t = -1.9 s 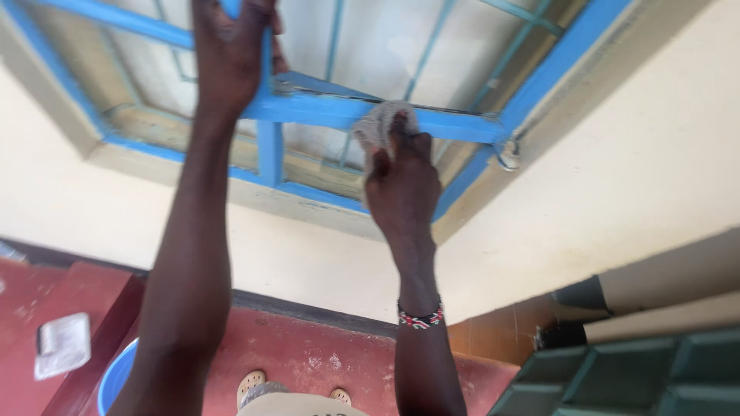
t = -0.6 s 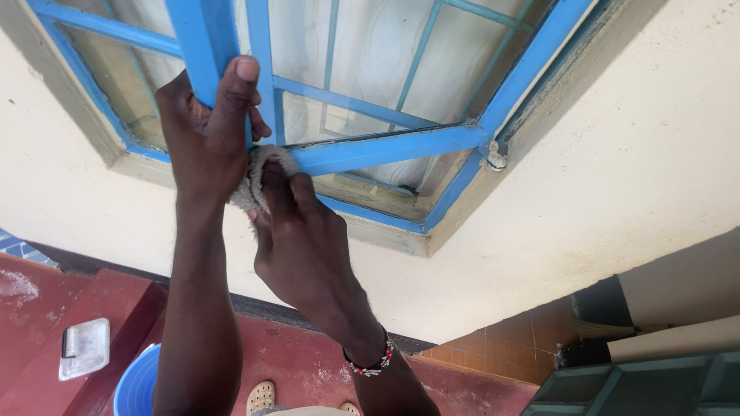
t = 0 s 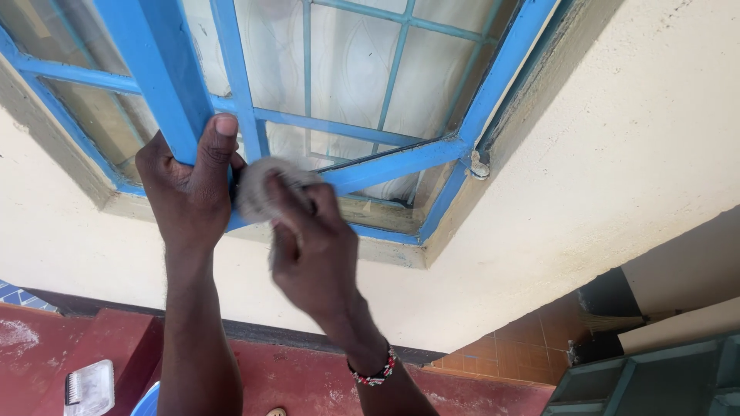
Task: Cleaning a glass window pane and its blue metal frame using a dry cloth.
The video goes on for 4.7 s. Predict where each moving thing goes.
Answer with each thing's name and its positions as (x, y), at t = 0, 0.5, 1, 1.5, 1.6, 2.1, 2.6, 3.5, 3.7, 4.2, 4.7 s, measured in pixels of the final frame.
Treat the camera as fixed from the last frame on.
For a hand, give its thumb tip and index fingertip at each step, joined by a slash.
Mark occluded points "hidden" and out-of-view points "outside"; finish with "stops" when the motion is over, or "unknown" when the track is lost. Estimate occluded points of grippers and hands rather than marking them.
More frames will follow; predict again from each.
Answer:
grey cloth: (273, 188) (300, 134) (382, 48) (268, 26) outside outside (269, 99) (271, 46) outside outside outside
blue-framed glass window sash: (341, 83) (343, 50) (354, 39) (366, 36) (369, 34) (364, 25) (374, 27) (368, 64) (374, 64) (394, 40) (408, 44)
left hand: (224, 120)/(234, 143) (223, 128)/(230, 154) (231, 119)/(240, 139) (182, 109)/(222, 126) (175, 107)/(223, 124) (202, 102)/(228, 126) (199, 93)/(222, 123) (222, 107)/(235, 117) (226, 102)/(237, 119) (222, 97)/(234, 111) (220, 93)/(232, 112)
right hand: (278, 222)/(274, 173) (298, 203)/(263, 141) (333, 98)/(356, 33) (228, 93)/(206, 20) (222, 57)/outside outside (236, 169)/(230, 106) (255, 109)/(219, 44) (237, 61)/outside outside outside

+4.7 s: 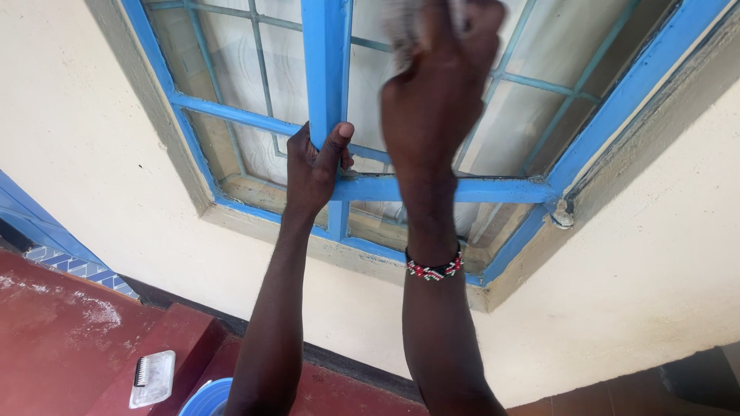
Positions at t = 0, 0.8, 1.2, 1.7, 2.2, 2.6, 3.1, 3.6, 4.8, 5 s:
grey cloth: (422, 23) (557, 87) (480, 126) (461, 114) (464, 138) (536, 99) (411, 123) (398, 153) (428, 165) (473, 152)
blue-framed glass window sash: (491, 92) (456, 96) (446, 119) (448, 122) (447, 118) (443, 124) (451, 127) (454, 132) (450, 138) (445, 138)
left hand: (348, 127)/(346, 142) (352, 143)/(352, 155) (352, 163)/(350, 166) (379, 168)/(364, 181) (370, 167)/(360, 182) (363, 167)/(360, 179) (355, 164)/(354, 174) stops
right hand: (408, 64)/outside (518, 101)/(551, 61) (440, 155)/(470, 116) (435, 151)/(449, 111) (444, 162)/(484, 131) (489, 122)/(521, 91) (408, 159)/(396, 128) (380, 183)/(395, 149) (397, 188)/(430, 154) (434, 173)/(469, 140)

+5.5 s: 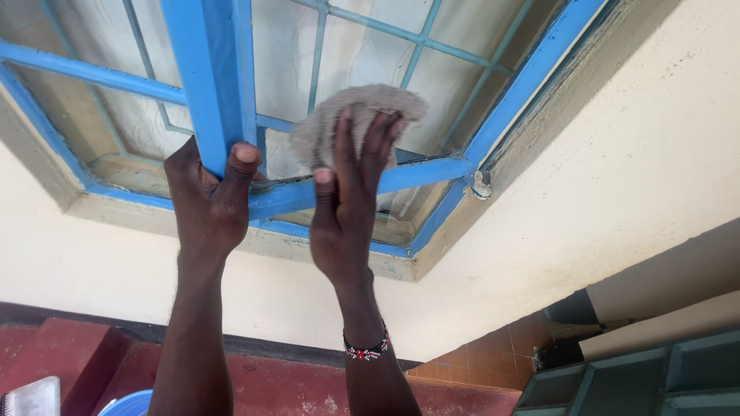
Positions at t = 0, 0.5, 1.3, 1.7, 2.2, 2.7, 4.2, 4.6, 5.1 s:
grey cloth: (358, 125) (335, 104) (399, 108) (440, 103) (402, 118) (383, 125) (325, 75) (524, 39) (490, 79)
blue-framed glass window sash: (364, 88) (371, 84) (371, 83) (383, 91) (385, 62) (383, 57) (386, 90) (392, 78) (393, 39)
left hand: (247, 150)/(251, 159) (251, 101)/(262, 117) (243, 83)/(256, 108) (232, 103)/(242, 124) (205, 123)/(207, 141) (238, 172)/(235, 185) (257, 197)/(250, 199) (269, 203)/(260, 209) (240, 139)/(241, 145)
right hand: (329, 166)/(350, 122) (308, 139)/(317, 101) (364, 139)/(389, 105) (384, 128)/(425, 92) (367, 156)/(393, 106) (346, 168)/(371, 113) (293, 142)/(309, 77) (481, 61)/(555, 26) (438, 102)/(496, 47)

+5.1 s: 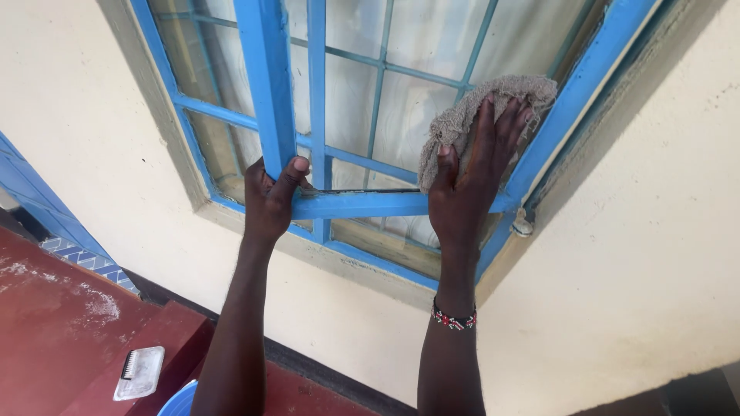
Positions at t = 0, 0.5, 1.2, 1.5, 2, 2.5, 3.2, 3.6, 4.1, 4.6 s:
grey cloth: (486, 121) (474, 81) (513, 57) (344, 87) (363, 50) (568, 30) (447, 101) (398, 137) (455, 139) (483, 117)
blue-framed glass window sash: (416, 97) (425, 123) (447, 98) (433, 88) (431, 97) (442, 81) (429, 88) (429, 97) (426, 98) (431, 116)
left hand: (301, 160)/(304, 169) (298, 169)/(301, 181) (320, 152)/(323, 167) (318, 148)/(320, 153) (322, 148)/(323, 158) (319, 140)/(324, 153) (311, 141)/(318, 152) (313, 142)/(317, 156) (314, 144)/(319, 155) (320, 144)/(323, 159)
right hand: (446, 139)/(487, 98) (397, 119)/(458, 71) (437, 78)/(498, 50) (328, 124)/(319, 84) (355, 95)/(342, 53) (498, 78)/(541, 26) (399, 125)/(439, 79) (375, 157)/(398, 114) (415, 143)/(466, 121) (448, 119)/(494, 101)

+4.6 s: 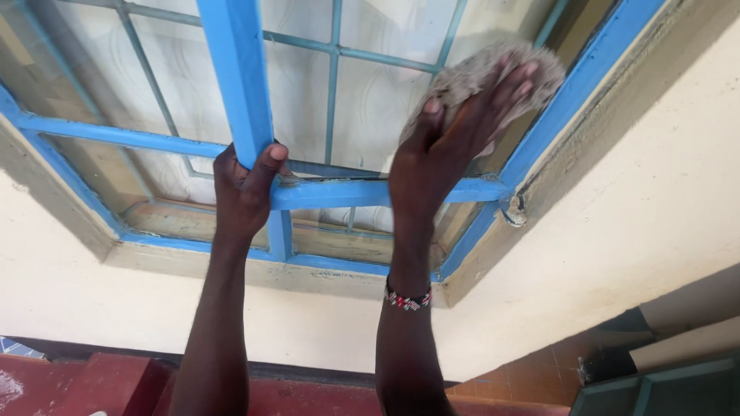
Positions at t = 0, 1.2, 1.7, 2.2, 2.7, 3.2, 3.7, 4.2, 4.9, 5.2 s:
grey cloth: (488, 92) (454, 102) (476, 114) (478, 126) (465, 116) (418, 127) (459, 151) (483, 130) (366, 183) (462, 149)
blue-framed glass window sash: (407, 92) (411, 89) (386, 105) (386, 108) (390, 107) (387, 118) (366, 124) (378, 118) (382, 116) (374, 121)
left hand: (278, 146)/(281, 161) (273, 146)/(277, 161) (262, 143)/(265, 162) (262, 163)/(265, 173) (262, 164)/(266, 173) (266, 173)/(268, 183) (261, 182)/(266, 194) (261, 182)/(261, 197) (255, 173)/(261, 182) (258, 174)/(265, 186)
right hand: (441, 97)/(504, 73) (402, 120)/(440, 81) (438, 135)/(482, 103) (441, 139)/(498, 116) (425, 133)/(476, 102) (380, 157)/(428, 116) (423, 161)/(481, 144) (449, 156)/(489, 121) (365, 206)/(404, 158) (441, 171)/(465, 144)

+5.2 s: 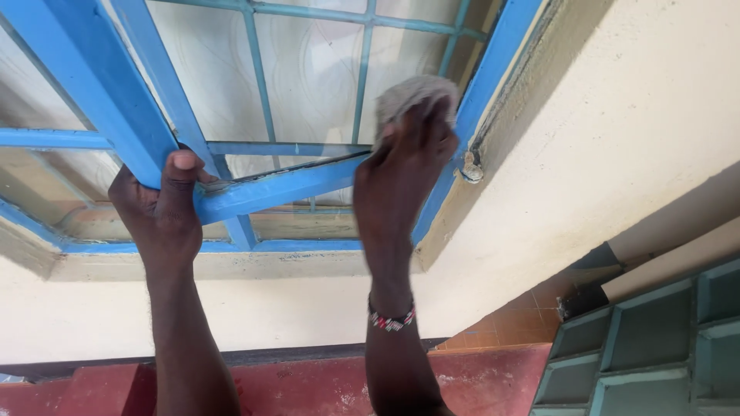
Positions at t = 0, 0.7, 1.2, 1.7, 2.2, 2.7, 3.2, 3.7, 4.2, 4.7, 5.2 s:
grey cloth: (416, 109) (304, 141) (329, 137) (238, 169) (264, 150) (362, 134) (417, 132) (420, 136) (412, 137) (401, 139) (388, 133)
blue-framed glass window sash: (312, 83) (312, 99) (312, 88) (335, 81) (309, 102) (313, 110) (310, 116) (320, 114) (320, 112) (320, 112) (313, 109)
left hand: (177, 158)/(195, 170) (175, 161)/(192, 168) (177, 158)/(196, 169) (185, 154)/(199, 165) (163, 159)/(191, 174) (168, 165)/(187, 176) (171, 171)/(177, 167) (207, 162)/(194, 172) (204, 165)/(199, 179) (199, 167)/(196, 178) (200, 163)/(192, 187)
right hand: (396, 136)/(419, 103) (285, 197)/(294, 132) (324, 180)/(337, 114) (251, 210)/(234, 157) (258, 190)/(258, 134) (339, 189)/(361, 119) (395, 176)/(418, 121) (395, 160)/(424, 122) (397, 158)/(425, 118) (363, 177)/(411, 118) (370, 160)/(397, 121)

